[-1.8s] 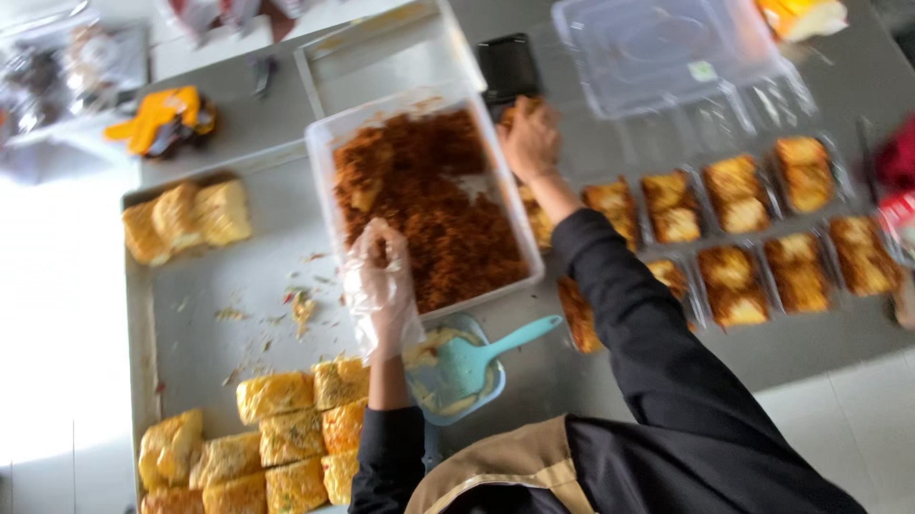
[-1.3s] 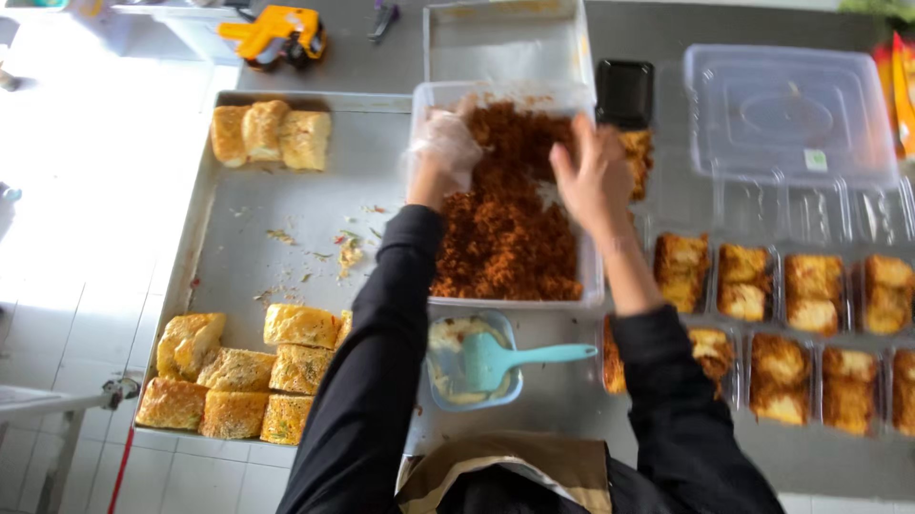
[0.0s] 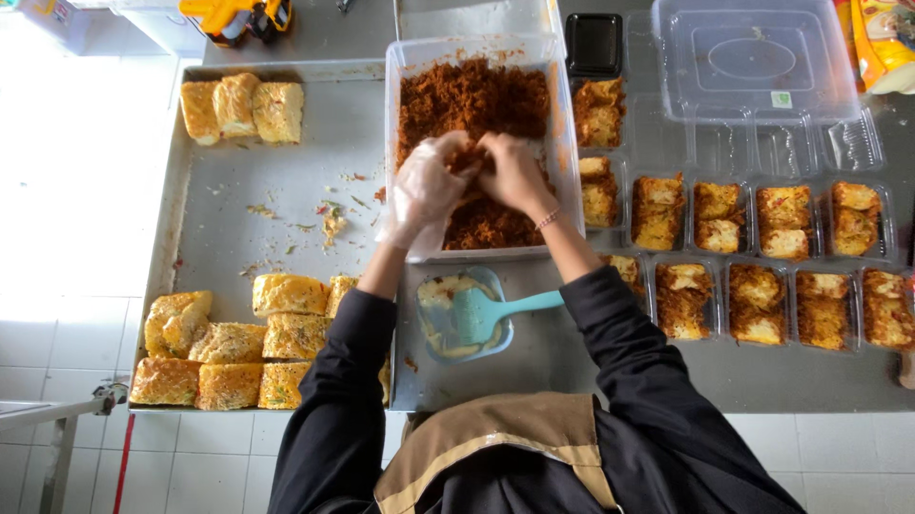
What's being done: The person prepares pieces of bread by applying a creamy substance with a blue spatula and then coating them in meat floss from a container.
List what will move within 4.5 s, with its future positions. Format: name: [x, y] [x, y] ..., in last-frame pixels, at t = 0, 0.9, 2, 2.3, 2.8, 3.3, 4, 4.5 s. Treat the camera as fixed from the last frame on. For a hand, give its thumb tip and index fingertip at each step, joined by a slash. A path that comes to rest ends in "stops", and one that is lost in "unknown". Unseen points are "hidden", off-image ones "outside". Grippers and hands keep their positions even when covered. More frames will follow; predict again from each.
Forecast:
floss-coated bread piece: [466, 160] [485, 155] [469, 132] [504, 124] [456, 153] [454, 158] [453, 158] [459, 150]
left hand: [467, 164]/[469, 151] [474, 139]/[473, 158] [449, 104]/[467, 92] [471, 107]/[488, 95] [430, 128]/[452, 135] [447, 172]/[423, 133] [428, 140]/[462, 135] [440, 135]/[448, 120]
right hand: [474, 171]/[468, 154] [489, 177]/[489, 161] [493, 153]/[500, 136] [498, 161]/[558, 106] [486, 141]/[494, 108] [508, 155]/[517, 156] [456, 143]/[449, 127] [460, 134]/[449, 120]

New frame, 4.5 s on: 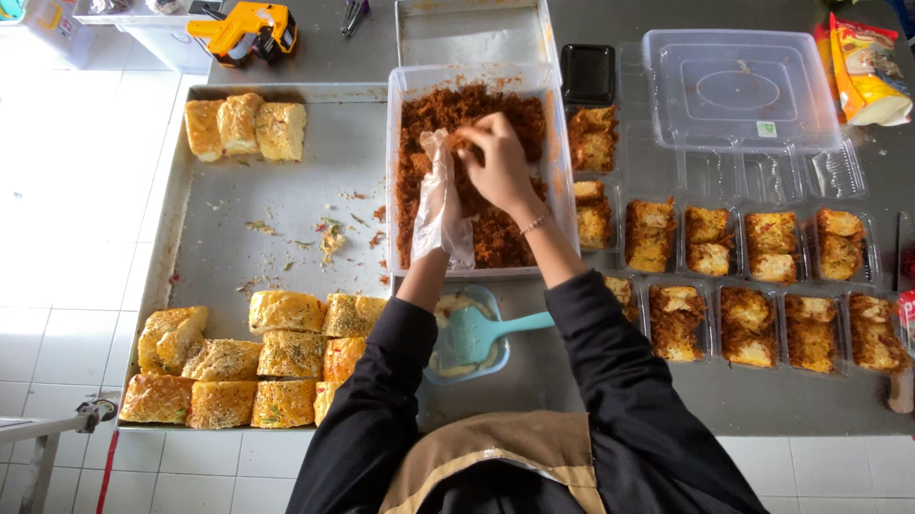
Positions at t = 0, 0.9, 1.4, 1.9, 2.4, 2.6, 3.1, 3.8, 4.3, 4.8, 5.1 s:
floss-coated bread piece: [460, 168] [459, 163] [460, 162] [468, 144] [494, 150] [487, 154] [472, 166] [460, 174] [464, 168] [453, 182] [464, 184]
left hand: [441, 154]/[449, 140] [437, 151]/[446, 142] [438, 158]/[442, 145] [430, 141]/[453, 130] [456, 148]/[464, 135] [465, 131]/[479, 138] [432, 147]/[473, 151] [436, 160]/[446, 143] [432, 172]/[428, 140] [419, 157]/[456, 153] [454, 180]/[451, 148]
right hand: [461, 154]/[450, 140] [475, 141]/[469, 135] [474, 142]/[467, 137] [454, 172]/[479, 119] [512, 144]/[502, 133] [494, 155]/[490, 139] [456, 164]/[494, 107] [486, 178]/[492, 170] [480, 143]/[484, 141] [444, 175]/[439, 163] [463, 148]/[456, 140]

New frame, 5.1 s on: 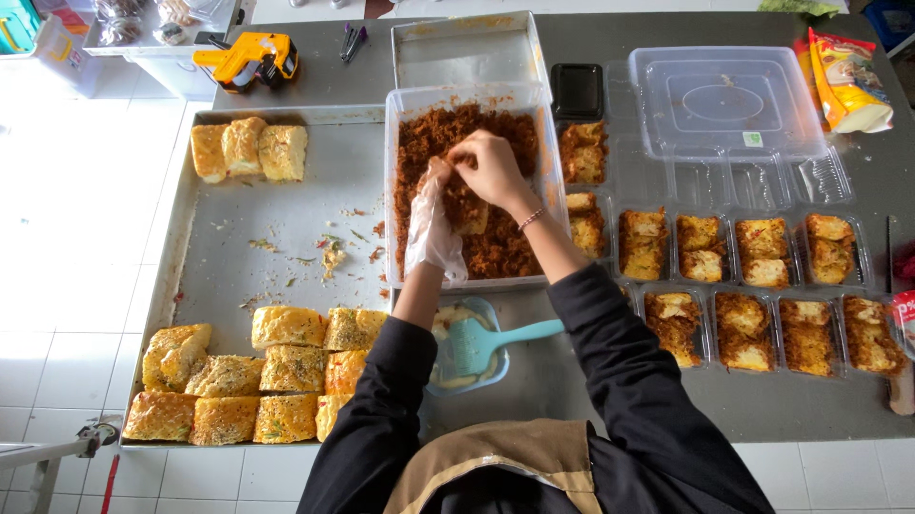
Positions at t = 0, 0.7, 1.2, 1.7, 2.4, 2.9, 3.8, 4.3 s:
floss-coated bread piece: [462, 197] [457, 186] [459, 189] [453, 190] [480, 146] [444, 196] [456, 193] [469, 203]
left hand: [452, 193]/[449, 162] [429, 189]/[443, 173] [433, 181]/[457, 170] [433, 186]/[440, 172] [439, 159]/[446, 151] [420, 184]/[446, 176] [417, 193]/[428, 176] [451, 189]/[452, 167]
right hand: [460, 162]/[454, 155] [472, 192]/[479, 190] [450, 210]/[464, 207] [475, 193]/[484, 181] [479, 181]/[525, 131] [496, 225]/[476, 195] [458, 169]/[451, 153] [453, 166]/[461, 167]

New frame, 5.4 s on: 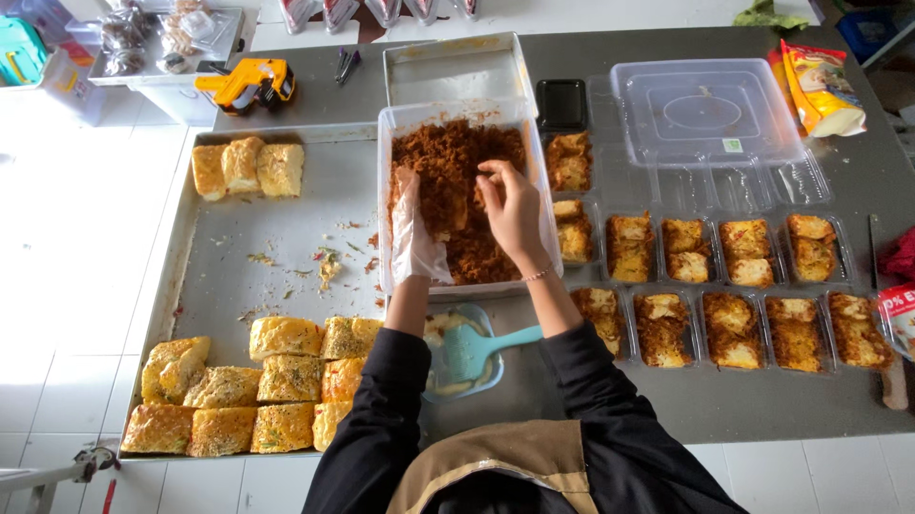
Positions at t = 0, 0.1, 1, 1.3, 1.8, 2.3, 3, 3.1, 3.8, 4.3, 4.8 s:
floss-coated bread piece: [446, 197] [447, 199] [448, 208] [449, 208] [443, 196] [488, 171] [452, 192] [450, 192] [440, 203] [444, 197] [452, 199]
left hand: [443, 216]/[416, 176] [420, 205]/[416, 174] [435, 192]/[441, 182] [428, 190]/[433, 172] [433, 193]/[441, 174] [454, 177]/[465, 166] [432, 190]/[447, 179] [428, 193]/[442, 185] [427, 203]/[417, 197] [422, 210]/[425, 194] [418, 208]/[428, 193]
right hand: [480, 179]/[480, 169] [470, 189]/[474, 175] [447, 194]/[450, 190] [464, 193]/[465, 193] [426, 231]/[432, 208] [471, 177]/[493, 154] [442, 219]/[470, 168] [448, 213]/[472, 170] [441, 207]/[448, 197] [454, 200]/[466, 163] [444, 227]/[462, 166]

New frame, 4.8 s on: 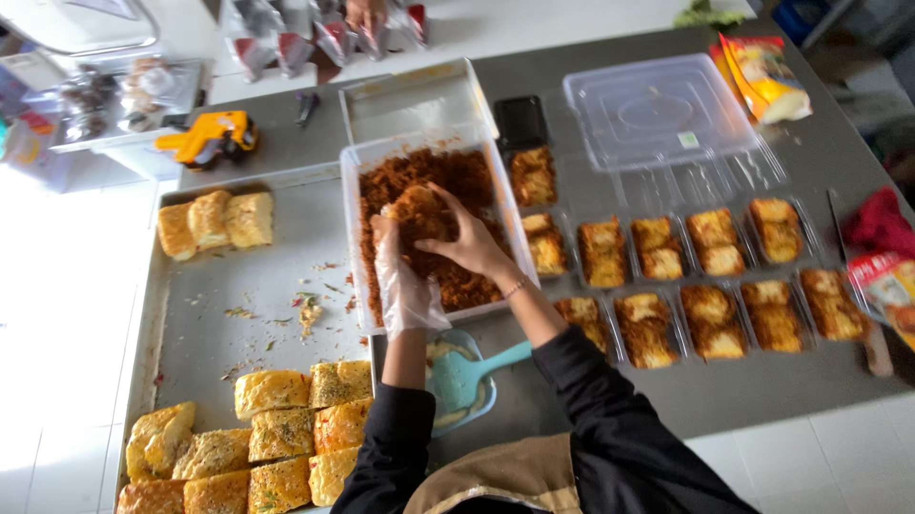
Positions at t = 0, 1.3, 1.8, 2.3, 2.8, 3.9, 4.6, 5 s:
floss-coated bread piece: [422, 218] [590, 173] [603, 204] stops
golden bread piece: [250, 220] [250, 220] [250, 220] [250, 220] [261, 229] [257, 253] [335, 377] [347, 398]
left hand: [390, 231]/[400, 215] [355, 249]/[341, 234] [327, 254]/[311, 235] [277, 260]/[227, 206] [282, 257]/[273, 188] [248, 245]/[257, 224] [295, 397]/[327, 356] [306, 411]/[353, 359]
right hand: [417, 247]/[429, 185] [575, 181]/[602, 145] [492, 267]/[502, 242] [492, 268]/[507, 251] [496, 289]/[508, 274] [499, 293]/[515, 262] [545, 363]/[553, 349] [504, 361]/[504, 356]

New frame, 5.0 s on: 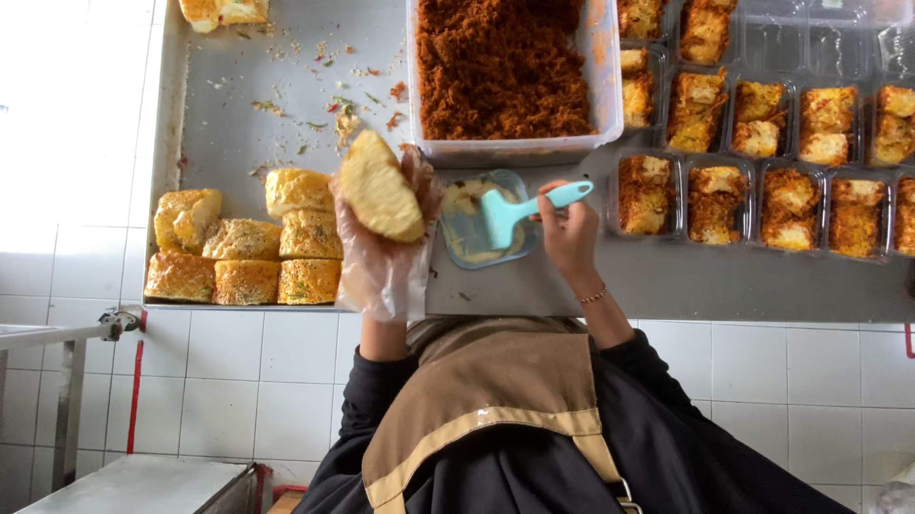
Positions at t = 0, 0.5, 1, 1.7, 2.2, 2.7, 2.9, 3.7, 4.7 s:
golden bread piece: [380, 187] [428, 188] [402, 186] [399, 190] [417, 195] [406, 180] [424, 197] [411, 190] [411, 178]
light blue spatula brush: [529, 207] [528, 165] [538, 197] [534, 188] [521, 183] [518, 193] [532, 179] [521, 203] [550, 199]
left hand: [331, 202]/[383, 161] [396, 172]/[425, 150] [356, 183]/[376, 154] [361, 180]/[373, 145] [420, 186]/[403, 161] [390, 170]/[401, 160] [412, 183]/[400, 158] [407, 181]/[398, 159] [380, 189]/[409, 159]
right hand: [542, 196]/[542, 192] [575, 149]/[571, 147] [538, 182]/[539, 182] [575, 173]/[573, 171] [553, 172]/[554, 164] [549, 183]/[548, 178] [563, 166]/[558, 164] [555, 192]/[555, 184] [573, 191]/[576, 185]

